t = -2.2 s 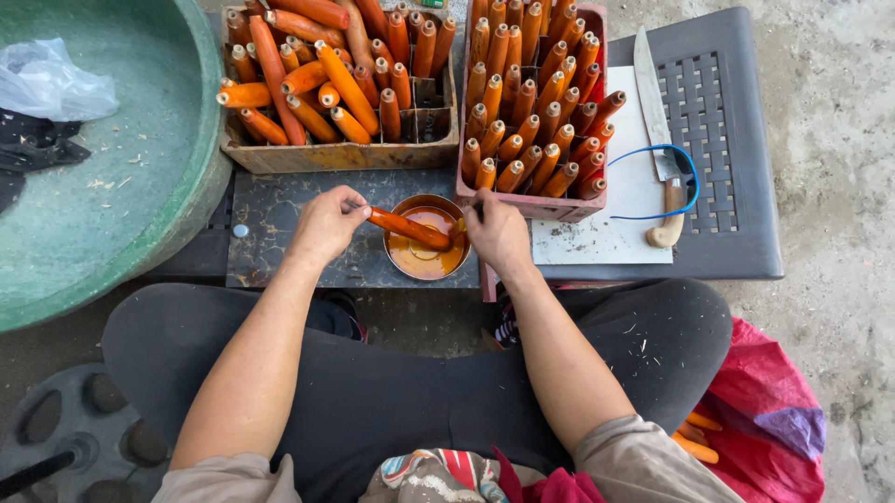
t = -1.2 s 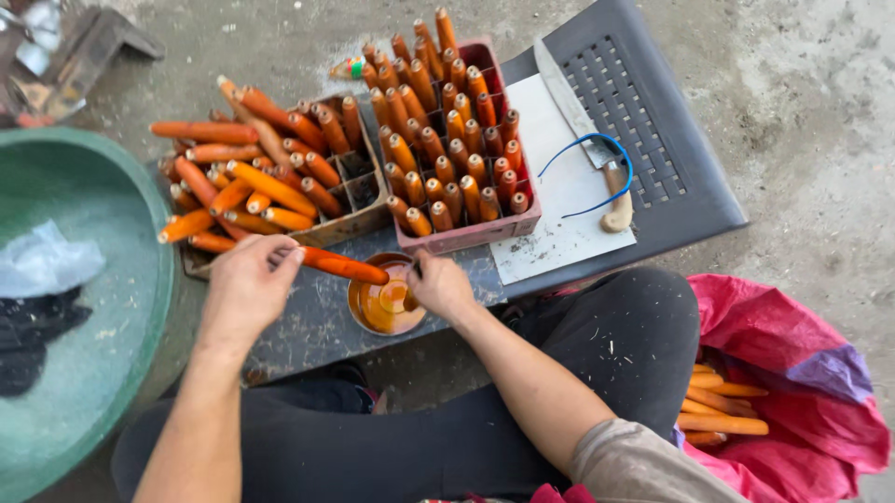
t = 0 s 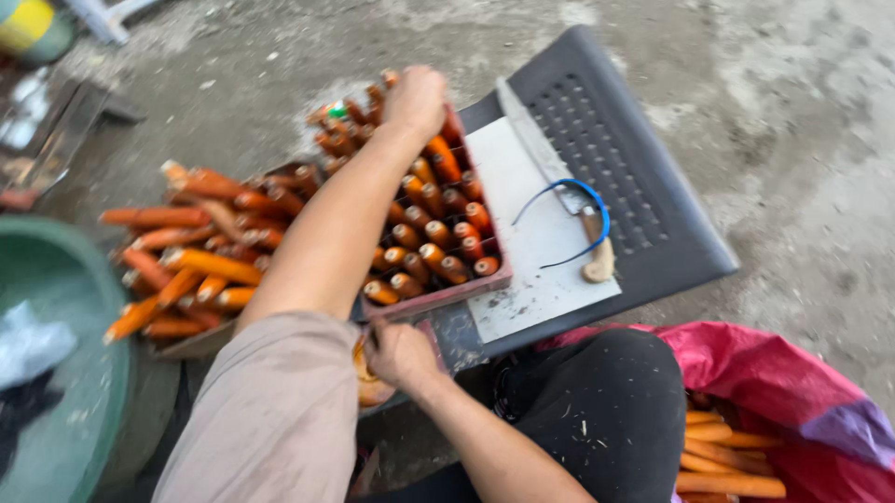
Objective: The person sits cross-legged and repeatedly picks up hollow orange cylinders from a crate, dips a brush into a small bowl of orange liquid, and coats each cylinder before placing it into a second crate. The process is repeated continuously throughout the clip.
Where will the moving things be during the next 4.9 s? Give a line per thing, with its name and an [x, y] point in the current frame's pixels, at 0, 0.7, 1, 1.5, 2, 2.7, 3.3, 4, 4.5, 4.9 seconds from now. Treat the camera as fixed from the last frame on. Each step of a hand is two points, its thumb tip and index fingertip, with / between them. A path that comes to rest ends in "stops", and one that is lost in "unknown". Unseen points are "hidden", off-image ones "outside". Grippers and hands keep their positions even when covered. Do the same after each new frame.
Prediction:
yellow-handled paintbrush: [370, 356] [359, 355] [364, 355] [359, 355] [348, 354] [322, 362] [350, 367] [346, 354] [313, 366] [346, 363]
bright yellow-orange cylinder: [215, 264] [215, 264] [222, 278] [149, 284] [295, 390] [334, 372] [313, 379] [327, 376] [328, 380] [324, 383]
left hand: [442, 108]/[441, 109] [149, 276]/[135, 268] [173, 258]/[164, 257] [77, 271]/[66, 274] [242, 399]/[244, 400] [283, 380]/[290, 381] [263, 383]/[270, 382] [275, 388]/[277, 382] stops
right hand: [367, 338]/[375, 327] [357, 333]/[365, 328] [360, 337]/[372, 328] [363, 334]/[371, 329] [358, 330]/[368, 325] [348, 338]/[350, 340] [361, 344]/[368, 345] [358, 334]/[363, 334] [338, 341]/[339, 346] [361, 337]/[363, 337]

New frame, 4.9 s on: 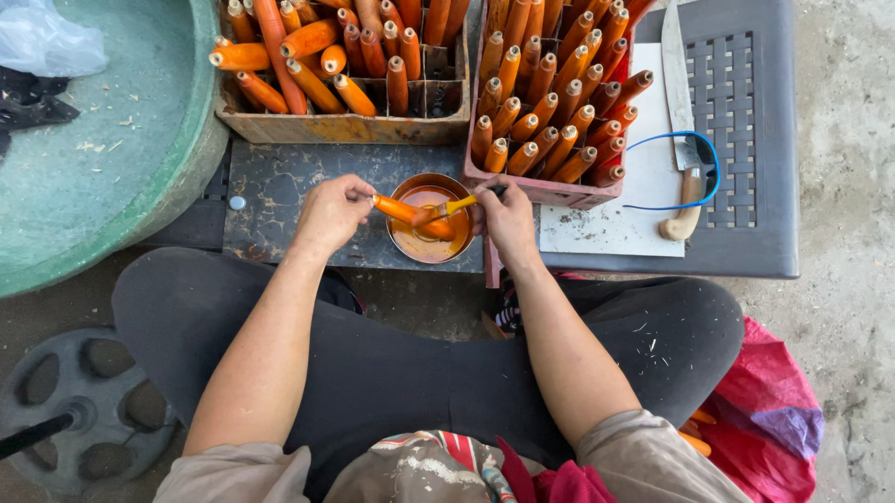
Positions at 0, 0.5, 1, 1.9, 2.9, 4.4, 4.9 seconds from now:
yellow-handled paintbrush: [452, 207] [463, 217] [440, 188] [458, 203] [463, 200] [467, 211] [475, 211]
bright yellow-orange cylinder: [413, 217] [411, 222] [419, 209] [413, 207] [415, 217] [420, 194] outside
left hand: [371, 201]/[372, 195] [370, 197]/[372, 192] [374, 196]/[371, 179] [370, 198]/[372, 190] [370, 201]/[368, 206] [373, 181]/[364, 173] outside
right hand: [481, 188]/[478, 190] [470, 194]/[477, 191] [482, 175]/[477, 179] [480, 186]/[484, 188] [480, 183]/[488, 185] [474, 198]/[480, 194] [476, 206]/[482, 204]

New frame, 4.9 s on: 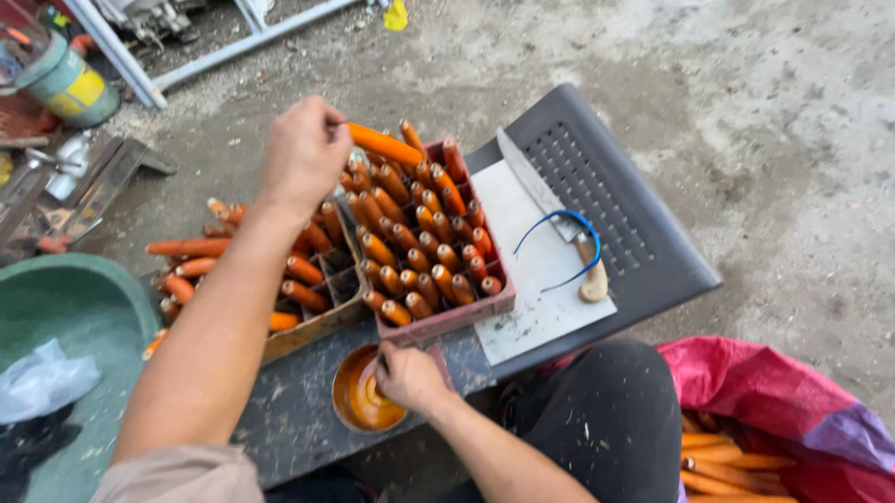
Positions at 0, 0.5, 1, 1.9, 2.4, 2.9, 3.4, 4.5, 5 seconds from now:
yellow-handled paintbrush: [379, 369] hidden hidden [359, 377] [355, 374] [351, 371] [361, 386] [349, 385] [375, 392]
bright yellow-orange cylinder: [383, 144] [431, 134] [427, 143] [387, 145] [387, 145] [387, 145] [387, 145] hidden hidden
brownish-orange cylinder: [224, 212] [224, 212] [224, 212] [224, 212] [229, 228] [273, 309] [320, 400] [347, 397] [343, 397]
left hand: [343, 126]/[335, 122] [423, 100]/[420, 96] [422, 122]/[421, 121] [178, 214]/[167, 211] [201, 191]/[200, 194] unknown
right hand: [376, 365]/[385, 358] [371, 359]/[380, 355] [364, 356]/[374, 352] [362, 361]/[370, 357] [362, 354]/[369, 348] [361, 359]/[363, 357] [356, 381]/[366, 373] [372, 358]/[373, 363] [375, 370]/[385, 359]

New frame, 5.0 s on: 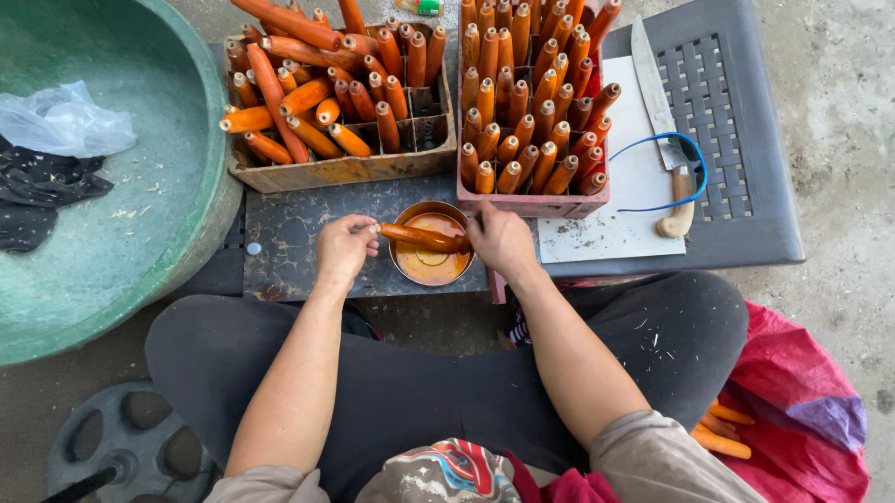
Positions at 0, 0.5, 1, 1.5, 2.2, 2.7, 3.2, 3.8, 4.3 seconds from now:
yellow-handled paintbrush: [463, 240] [446, 229] [430, 216] [456, 227] [455, 215] [432, 221] [457, 233] [443, 212] [439, 223]
right hand: [472, 220]/[480, 213] [461, 209]/[465, 211] [463, 203]/[457, 207] [472, 211]/[477, 213] [475, 201]/[473, 207] [462, 205]/[457, 209] [465, 217]/[475, 211] [478, 194]/[473, 200] [465, 206]/[462, 211]

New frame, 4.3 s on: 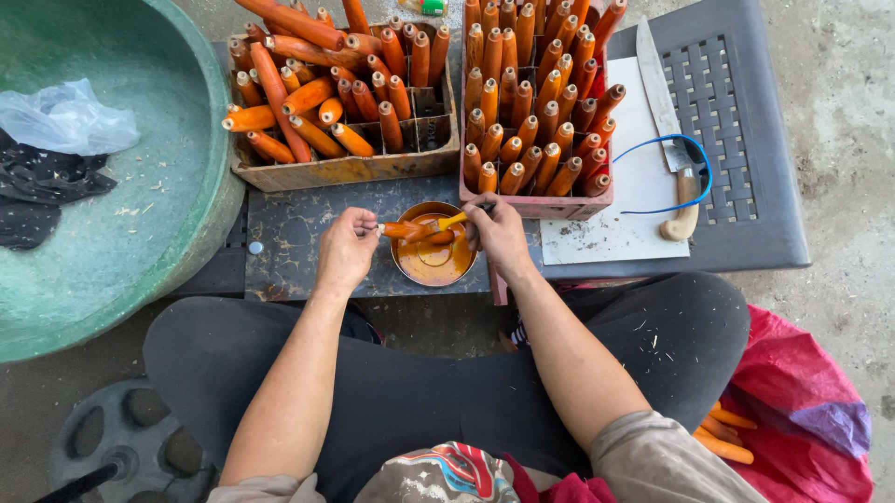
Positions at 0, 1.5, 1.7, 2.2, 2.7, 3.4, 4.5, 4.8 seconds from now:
yellow-handled paintbrush: [443, 224] [466, 239] [470, 241] [476, 240] [464, 243] [455, 221] [460, 237] [460, 227]
brownish-orange cylinder: [417, 233] [414, 227] [441, 169] [567, 39] [545, 66] hidden hidden hidden
long reddish-orange cylinder: [289, 20] [289, 20] [289, 20] [289, 20] [289, 20] [295, 35] [404, 235] [413, 238]
left hand: [378, 229]/[372, 218] [383, 216]/[377, 201] [403, 149]/[399, 135] [554, 8]/[562, 5] [539, 45]/[542, 29] outside/[234, 5] [362, 205]/[359, 205] [373, 225]/[372, 225]
right hand: [470, 207]/[467, 212] [469, 223]/[478, 214] [471, 225]/[478, 222] [476, 225]/[483, 218] [469, 226]/[474, 226] [475, 210]/[473, 215] [459, 229]/[468, 226] [470, 216]/[475, 216]

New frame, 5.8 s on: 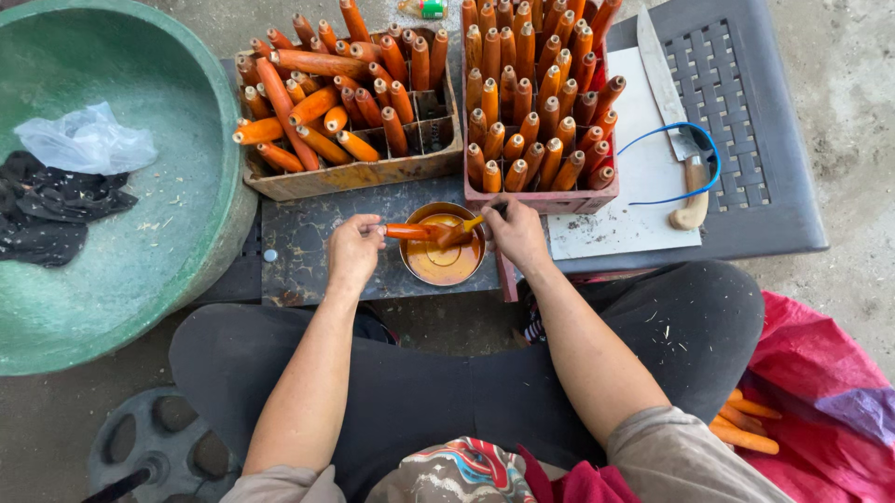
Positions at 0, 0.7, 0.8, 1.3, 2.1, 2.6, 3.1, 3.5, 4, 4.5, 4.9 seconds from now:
yellow-handled paintbrush: [466, 225] [453, 225] [451, 219] [438, 216] [477, 228] [466, 217] [448, 225] [486, 228] [473, 224] [440, 221] [479, 239]
long reddish-orange cylinder: [418, 232] [435, 248] [435, 249] [428, 231] [432, 232] [430, 233] [433, 235] stops
right hand: [485, 210]/[488, 213] [467, 209]/[469, 212] [469, 203]/[468, 207] [473, 200]/[467, 205] [478, 218]/[489, 215] [488, 199]/[486, 204] [475, 208]/[472, 211] [487, 214]/[492, 211] [486, 204]/[488, 205] [470, 205]/[466, 210] [482, 219]/[489, 216]

